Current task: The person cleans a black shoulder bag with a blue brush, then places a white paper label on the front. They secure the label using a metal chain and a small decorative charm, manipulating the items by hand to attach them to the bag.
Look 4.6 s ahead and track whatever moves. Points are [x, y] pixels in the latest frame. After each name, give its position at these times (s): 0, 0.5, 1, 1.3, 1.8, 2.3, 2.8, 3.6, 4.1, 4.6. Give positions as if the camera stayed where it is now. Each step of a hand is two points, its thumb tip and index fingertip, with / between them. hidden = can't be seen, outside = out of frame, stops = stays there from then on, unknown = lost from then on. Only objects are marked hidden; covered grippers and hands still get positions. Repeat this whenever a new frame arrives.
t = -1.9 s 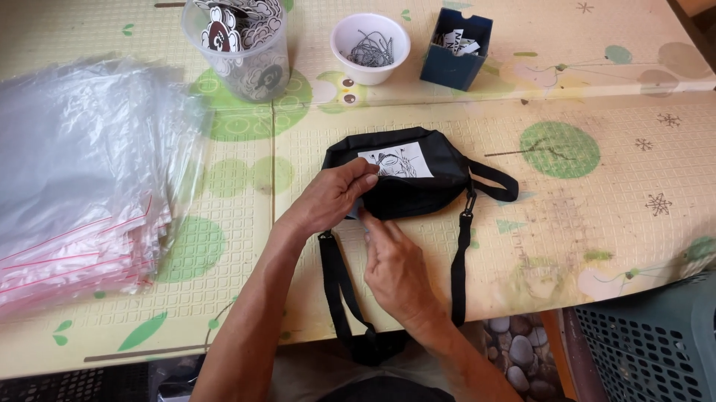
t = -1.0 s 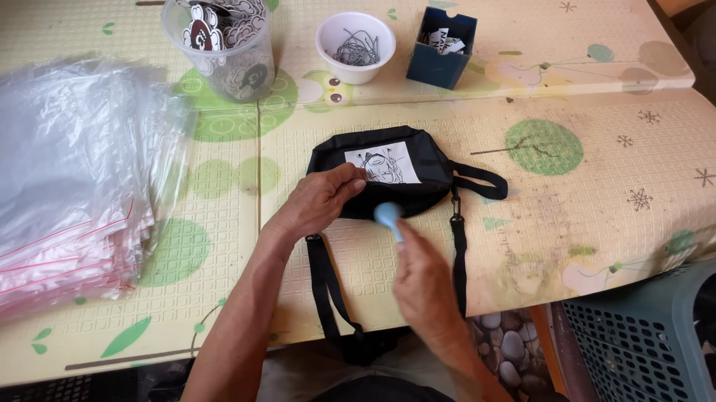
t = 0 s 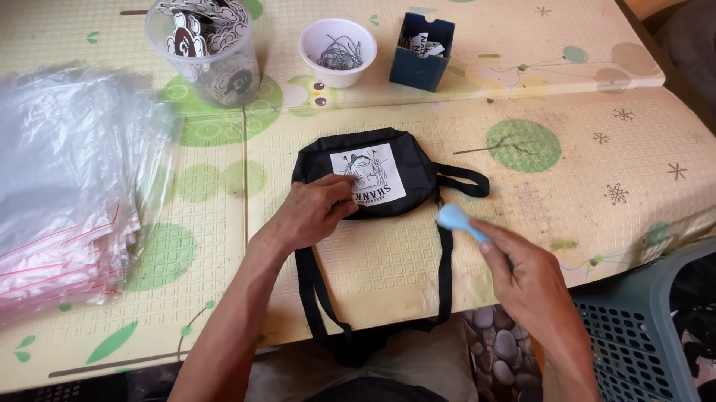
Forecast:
blue brush: [475, 232] [421, 123] [531, 154] [526, 185] stops
left hand: [355, 202]/[343, 209] [364, 218]/[347, 209] [363, 216]/[358, 184] [363, 217]/[358, 187] [370, 217]/[361, 197] [334, 221]/[342, 207] [325, 182]/[328, 188] [331, 171]/[333, 187] [331, 189]/[329, 196] [349, 212]/[339, 204]
right hand: [485, 249]/[466, 221] [427, 130]/[420, 111] [536, 170]/[537, 155] [532, 200]/[524, 182] [436, 200]/[436, 182] [398, 227]/[407, 218] [324, 216]/[327, 217] [301, 224]/[315, 214] [353, 236]/[360, 240] [368, 231]/[372, 235]

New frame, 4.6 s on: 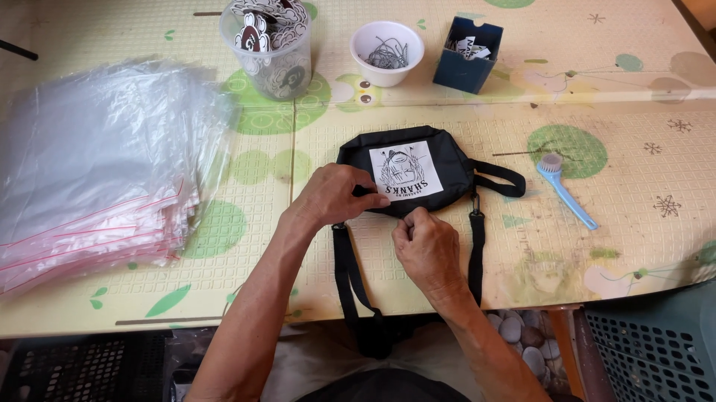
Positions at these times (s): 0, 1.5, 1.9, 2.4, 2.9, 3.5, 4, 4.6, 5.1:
left hand: [387, 202]/[378, 194] [411, 190]/[405, 193] [411, 190]/[405, 192] [417, 203]/[415, 208] [417, 194]/[408, 197] [417, 194]/[415, 200] stops
right hand: [403, 223]/[406, 228] [431, 198]/[432, 193] [430, 201]/[434, 201] [477, 176]/[481, 153] [444, 252]/[475, 240] [458, 179]/[472, 178] [465, 208]/[490, 194] [463, 191]/[468, 187] [467, 207]/[493, 197]

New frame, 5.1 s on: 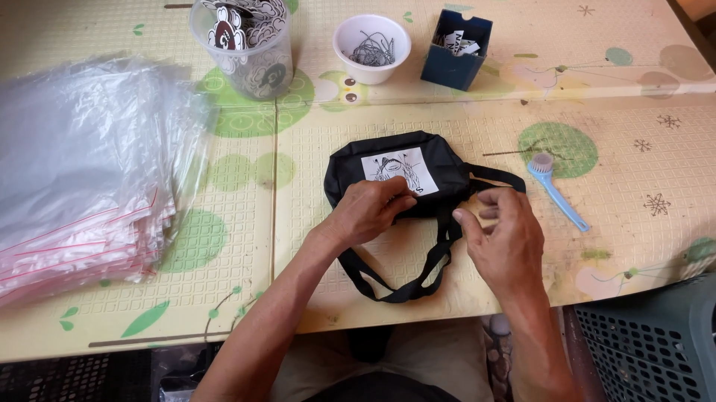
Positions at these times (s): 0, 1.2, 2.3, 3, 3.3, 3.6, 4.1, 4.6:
left hand: [412, 200]/[403, 204] [412, 200]/[406, 204] [416, 204]/[408, 210] [426, 221]/[423, 222] [421, 211]/[413, 215] [425, 210]/[415, 215] [428, 216]/[417, 216] [427, 210]/[417, 212]
right hand: [458, 212]/[485, 201] [439, 203]/[436, 202] [446, 211]/[452, 207] [468, 180]/[480, 141] [442, 215]/[498, 157] [433, 223]/[458, 223] [461, 203]/[467, 202] [454, 208]/[463, 205]

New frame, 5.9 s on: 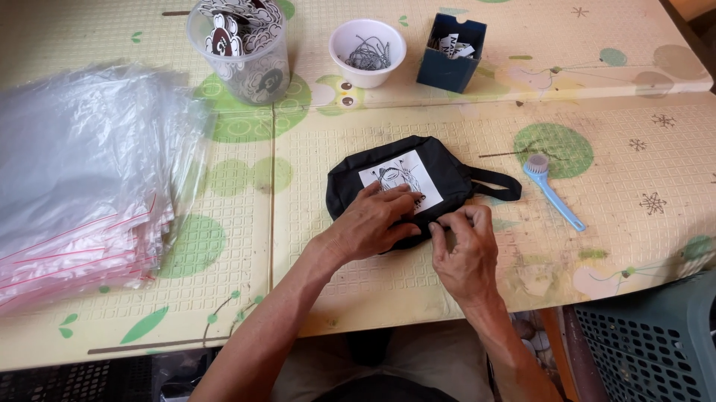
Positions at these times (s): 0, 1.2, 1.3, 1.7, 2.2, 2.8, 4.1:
left hand: [423, 232]/[408, 221] [411, 225]/[413, 215] [412, 224]/[413, 214] [405, 222]/[405, 213] [401, 225]/[402, 216] [398, 221]/[398, 214] [405, 196]/[393, 203]
right hand: [436, 224]/[440, 225] [424, 227]/[427, 231] [417, 231]/[430, 227] [424, 221]/[425, 224] [439, 223]/[450, 219] [444, 213]/[447, 212] [428, 220]/[424, 210]

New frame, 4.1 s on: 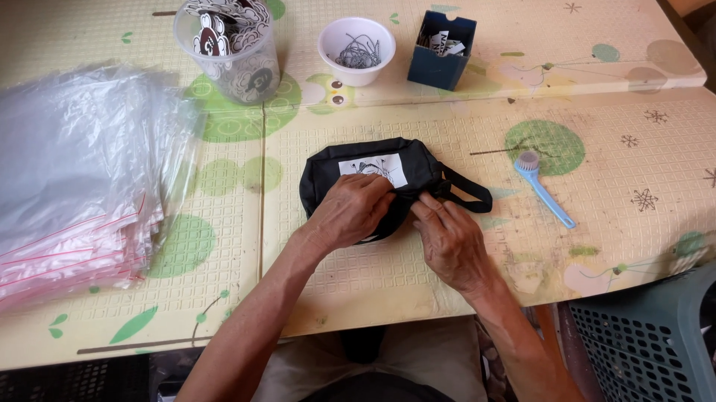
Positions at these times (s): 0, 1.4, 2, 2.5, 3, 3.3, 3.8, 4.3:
black shoulder bag with white printed patch: [373, 184] [374, 186] [372, 186] [373, 186] [361, 187] stops
left hand: [394, 194]/[382, 200] [396, 205]/[387, 204] [395, 201]/[387, 207] [391, 228]/[387, 210] [368, 227]/[371, 223] [385, 219]/[395, 205] [388, 207]/[399, 201] [384, 214]/[393, 212]
right hand: [416, 217]/[413, 207] [419, 214]/[430, 217] [397, 215]/[407, 216] [399, 221]/[404, 227] [419, 216]/[427, 226] [425, 214]/[430, 209] [420, 205]/[423, 206] [420, 213]/[418, 205]

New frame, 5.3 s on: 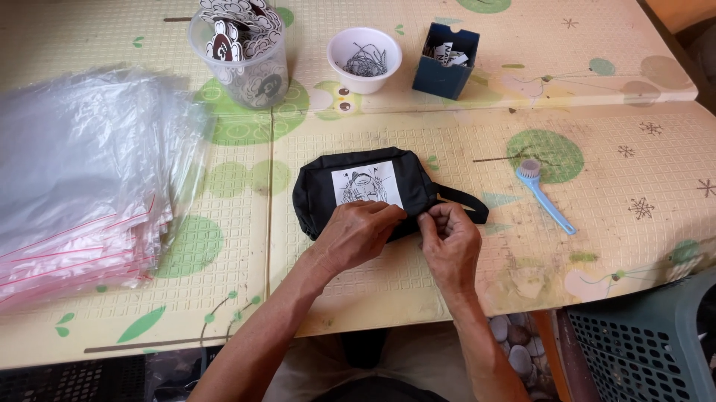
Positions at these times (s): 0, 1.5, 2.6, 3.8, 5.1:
black shoulder bag with white printed patch: [365, 194] [367, 194] [358, 185] stops
left hand: [391, 222]/[395, 228] [397, 217]/[401, 221] [398, 220]/[401, 178] [391, 211]/[392, 169] [392, 210]/[392, 170]
right hand: [425, 216]/[427, 215] [420, 223]/[422, 231] [408, 212]/[412, 196] [377, 36]/[369, 33] [385, 5]/[372, 4]

